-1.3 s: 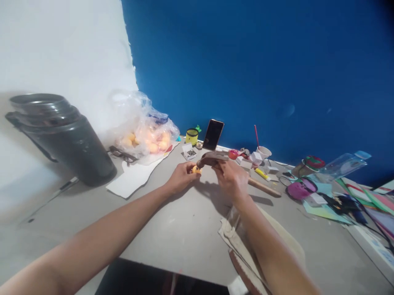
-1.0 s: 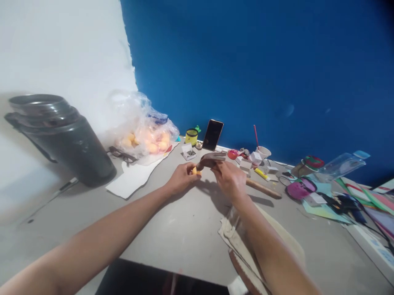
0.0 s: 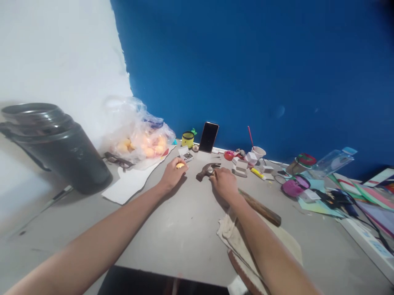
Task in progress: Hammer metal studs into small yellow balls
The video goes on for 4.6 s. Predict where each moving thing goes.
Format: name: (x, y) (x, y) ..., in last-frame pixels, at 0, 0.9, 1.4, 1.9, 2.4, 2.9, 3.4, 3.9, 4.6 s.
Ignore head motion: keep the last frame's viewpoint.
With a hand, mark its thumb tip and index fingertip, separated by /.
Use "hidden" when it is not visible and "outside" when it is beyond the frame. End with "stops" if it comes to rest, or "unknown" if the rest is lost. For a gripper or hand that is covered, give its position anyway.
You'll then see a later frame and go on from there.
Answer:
small yellow ball: (180, 166) hidden hidden hidden (189, 182) (192, 176) (195, 176) (194, 179) (194, 180)
left hand: (187, 168)/(185, 167) (187, 155)/(186, 157) (185, 155)/(186, 156) (191, 152)/(191, 152) (200, 176)/(198, 175) (195, 178)/(199, 171) (202, 182)/(201, 176) (200, 183)/(200, 180) (200, 184)/(198, 180)
right hand: (213, 176)/(215, 175) (194, 185)/(195, 186) (196, 184)/(196, 186) (196, 182)/(195, 183) (198, 175)/(197, 175) (202, 172)/(203, 174) (198, 175)/(202, 177) (197, 179)/(201, 179) (197, 180)/(201, 180)

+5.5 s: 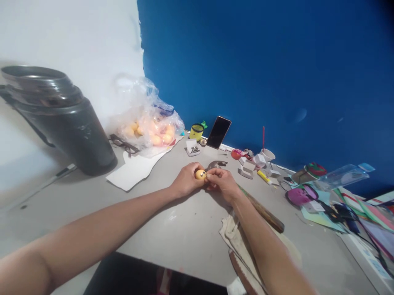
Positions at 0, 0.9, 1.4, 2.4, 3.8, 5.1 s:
claw hammer with wooden handle: (247, 195) (232, 181) (232, 179) (231, 178) (239, 184) (248, 190)
left hand: (206, 180)/(203, 176) (205, 181)/(206, 175) (205, 182)/(207, 175) (206, 183)/(210, 177) (206, 184)/(211, 178) (207, 185)/(211, 181)
right hand: (206, 174)/(208, 176) (240, 187)/(239, 190) (241, 188)/(239, 186) (241, 188)/(237, 186) (227, 188)/(223, 189) (211, 185)/(211, 184)

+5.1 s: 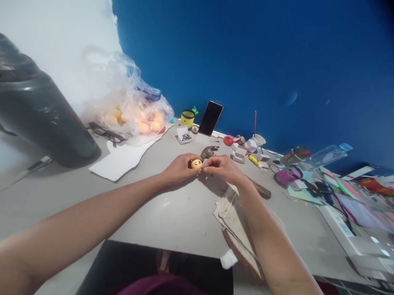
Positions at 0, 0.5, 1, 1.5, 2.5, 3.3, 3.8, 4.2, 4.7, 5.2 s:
claw hammer with wooden handle: (240, 174) (240, 174) (240, 174) (240, 174) (240, 174) (236, 172) (229, 155) (231, 154) (232, 146) (240, 173)
small yellow ball: (196, 164) (197, 164) (196, 166) (196, 166) (195, 165) (194, 160) (190, 156) (190, 157) (191, 152) (192, 158)
left hand: (200, 171)/(204, 168) (202, 170)/(204, 168) (203, 171)/(204, 170) (203, 172)/(203, 170) (203, 171)/(203, 170) (199, 167)/(200, 158) (196, 163)/(196, 159) stops
right hand: (204, 171)/(204, 170) (202, 166)/(204, 166) (200, 168)/(202, 168) (199, 167)/(202, 168) (199, 166)/(203, 167) (213, 162)/(218, 161) (215, 150)/(218, 147) (215, 149)/(218, 143) (216, 148)/(218, 143) (217, 156)/(218, 151)

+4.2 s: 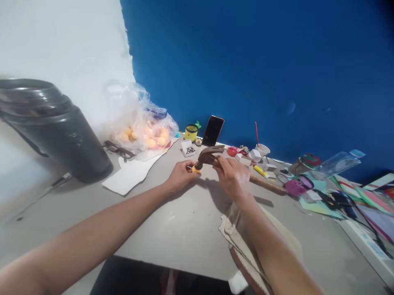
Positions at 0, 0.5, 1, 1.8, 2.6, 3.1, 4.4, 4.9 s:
claw hammer with wooden handle: (234, 166) (234, 158) (245, 185) (243, 183) stops
small yellow ball: (195, 170) (196, 165) (197, 170) (192, 164) (188, 160) (187, 160) (198, 169) (198, 169)
left hand: (201, 175)/(201, 168) (200, 173)/(200, 166) (201, 175)/(200, 169) (195, 169)/(195, 162) (191, 164)/(190, 158) (190, 164)/(190, 157) (204, 175)/(203, 167) (204, 175)/(203, 167)
right hand: (218, 161)/(221, 155) (219, 160)/(221, 155) (222, 167)/(222, 162) (208, 153)/(205, 155) (192, 150)/(190, 150) (192, 145)/(192, 148) (203, 171)/(205, 172) (204, 172)/(205, 174)

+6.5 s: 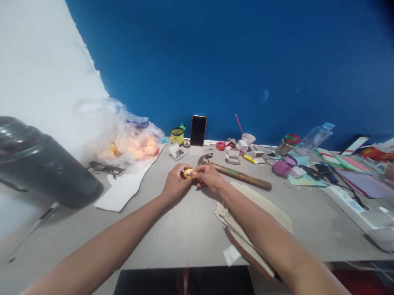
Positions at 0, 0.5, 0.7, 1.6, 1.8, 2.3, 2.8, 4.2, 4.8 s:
claw hammer with wooden handle: (233, 174) (233, 174) (233, 174) (232, 174) (232, 174) (223, 162) (223, 162) (233, 177) (233, 179)
small yellow ball: (188, 173) (188, 173) (188, 173) (188, 170) (185, 169) stops
left hand: (194, 177)/(191, 172) (194, 176)/(191, 171) (194, 176)/(191, 172) (192, 177)/(192, 168) (189, 174)/(188, 163) (187, 172)/(187, 166) (188, 172)/(187, 166) (184, 173)/(187, 167) (183, 172)/(188, 170)
right hand: (189, 176)/(193, 175) (188, 174)/(193, 174) (188, 174)/(193, 174) (204, 164)/(205, 164) (210, 168)/(213, 165) (207, 157)/(208, 153) (205, 157)/(206, 153) (211, 165)/(212, 165) (183, 152)/(181, 153)

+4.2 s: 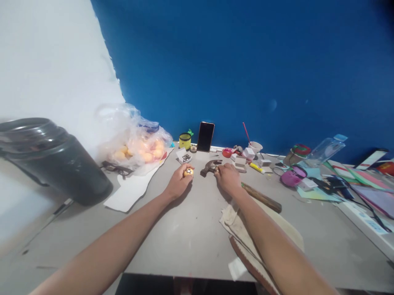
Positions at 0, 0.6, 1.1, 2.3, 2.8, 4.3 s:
small yellow ball: (188, 172) (189, 174) (189, 173) (190, 173) (190, 173) (197, 178)
left hand: (191, 178)/(194, 171) (190, 176)/(194, 175) (190, 175)/(194, 173) (191, 175)/(194, 175) (191, 175)/(194, 174) (202, 184)/(202, 177)
right hand: (217, 171)/(218, 171) (190, 156)/(188, 158) (189, 157)/(188, 157) (186, 157)/(185, 157) (189, 155)/(186, 155) (202, 178)/(204, 179)

